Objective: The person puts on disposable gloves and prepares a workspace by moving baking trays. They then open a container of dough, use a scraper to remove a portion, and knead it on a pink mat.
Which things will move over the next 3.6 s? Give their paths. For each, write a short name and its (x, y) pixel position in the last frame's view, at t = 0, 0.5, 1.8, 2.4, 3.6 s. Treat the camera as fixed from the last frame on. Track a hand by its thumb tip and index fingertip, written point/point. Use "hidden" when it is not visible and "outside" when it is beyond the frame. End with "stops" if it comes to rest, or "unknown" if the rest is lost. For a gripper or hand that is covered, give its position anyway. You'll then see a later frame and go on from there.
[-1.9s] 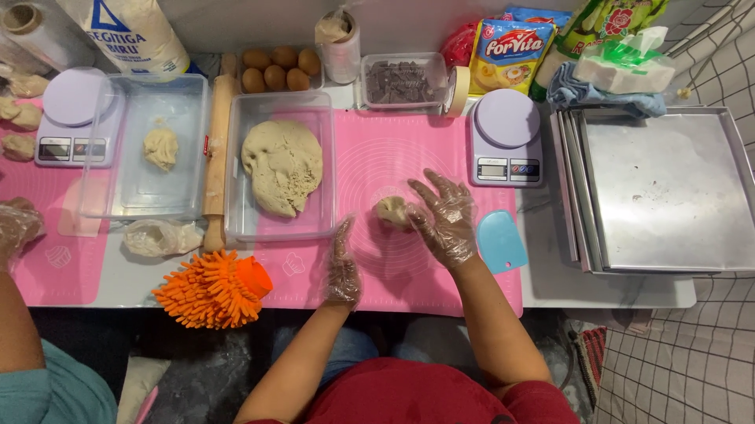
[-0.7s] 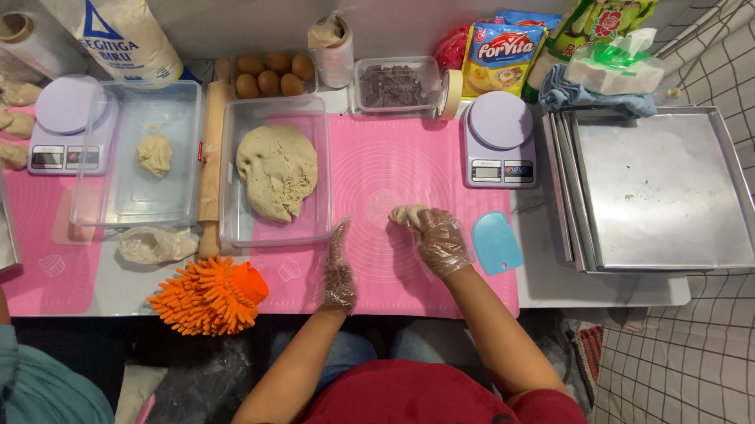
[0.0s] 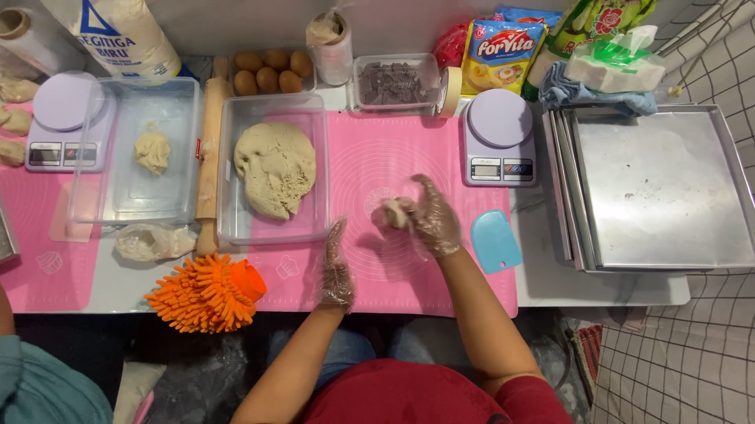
right hand: (395, 201)/(407, 186) (380, 223)/(380, 204) (375, 210)/(384, 199) (396, 218)/(404, 196) (374, 246)/(391, 211)

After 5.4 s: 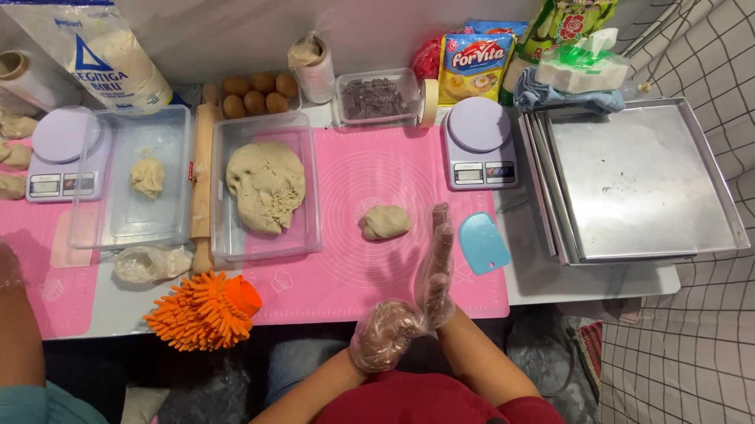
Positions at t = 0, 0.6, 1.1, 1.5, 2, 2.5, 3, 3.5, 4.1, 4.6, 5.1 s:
small portion of dough: (386, 223) (386, 223) (386, 223) (386, 223) (386, 223) (386, 223) (386, 223) (376, 222) (368, 247) (380, 242) (382, 241)
left hand: (408, 319)/(397, 291) (298, 284)/(260, 233) (281, 300)/(268, 228) (257, 288)/(257, 233) (350, 238)/(308, 212) (363, 250)/(307, 212) (356, 263)/(351, 245) (374, 254)/(356, 226) (375, 258)/(354, 227) (366, 258)/(367, 235) (369, 259)/(369, 242)
right hand: (426, 288)/(449, 242) (345, 331)/(347, 305) (340, 349)/(334, 346) (349, 315)/(344, 316) (333, 341)/(346, 304) (329, 358)/(316, 359) (388, 241)/(390, 205) (374, 235)/(372, 213) (371, 253)/(363, 223) (458, 207)/(480, 182) (470, 214)/(481, 184)

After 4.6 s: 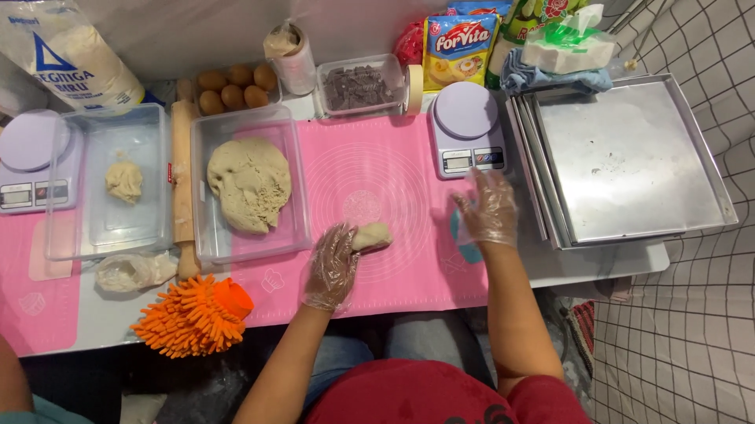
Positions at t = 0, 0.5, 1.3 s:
right hand: (447, 196)/(468, 170) (460, 203)/(470, 172) (453, 253)/(489, 210)

